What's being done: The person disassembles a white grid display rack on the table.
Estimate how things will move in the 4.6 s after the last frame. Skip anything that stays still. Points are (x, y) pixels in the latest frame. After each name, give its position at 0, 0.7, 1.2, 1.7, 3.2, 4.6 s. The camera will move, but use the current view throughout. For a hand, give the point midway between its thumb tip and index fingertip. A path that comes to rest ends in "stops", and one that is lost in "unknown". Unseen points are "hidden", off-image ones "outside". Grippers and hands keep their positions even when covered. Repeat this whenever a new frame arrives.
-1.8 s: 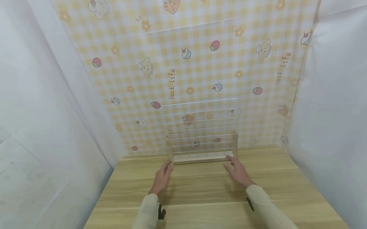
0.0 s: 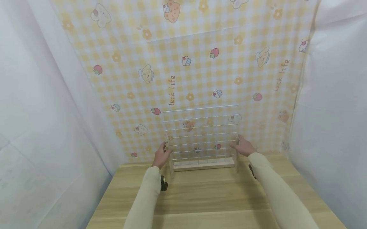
white wire grid panel: (202, 137) (202, 138) (200, 141) (198, 145) (196, 151) (195, 152)
wooden slotted rack stand: (204, 164) (204, 165) (203, 168) (202, 174) (201, 179) (201, 178)
left hand: (167, 145) (167, 146) (163, 152) (161, 161) (162, 169) (166, 168)
right hand: (233, 140) (232, 142) (230, 142) (228, 142) (215, 136) (194, 143)

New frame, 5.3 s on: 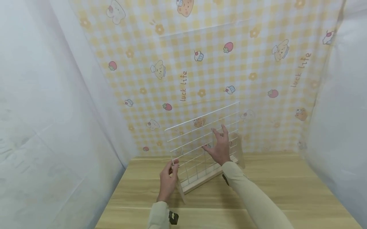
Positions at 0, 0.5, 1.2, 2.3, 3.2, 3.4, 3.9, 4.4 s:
white wire grid panel: (206, 148) (206, 129) (219, 122) (244, 162) (258, 175) (261, 180) (271, 184) (277, 185)
right hand: (205, 138) (209, 118) (224, 105) (243, 147) (250, 162) (254, 166) (264, 173) (268, 177)

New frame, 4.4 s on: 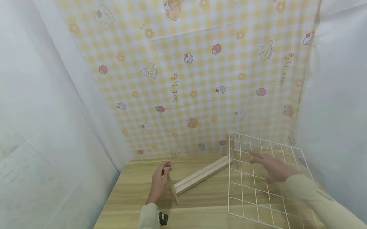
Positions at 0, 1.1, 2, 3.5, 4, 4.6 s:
white wire grid panel: (268, 180) (270, 182) (263, 186) (258, 187) (255, 185) (252, 184)
left hand: (168, 166) (165, 169) (166, 183) (195, 203) (200, 198) (202, 196)
right hand: (259, 172) (261, 175) (253, 181) (244, 185) (241, 186) (241, 182)

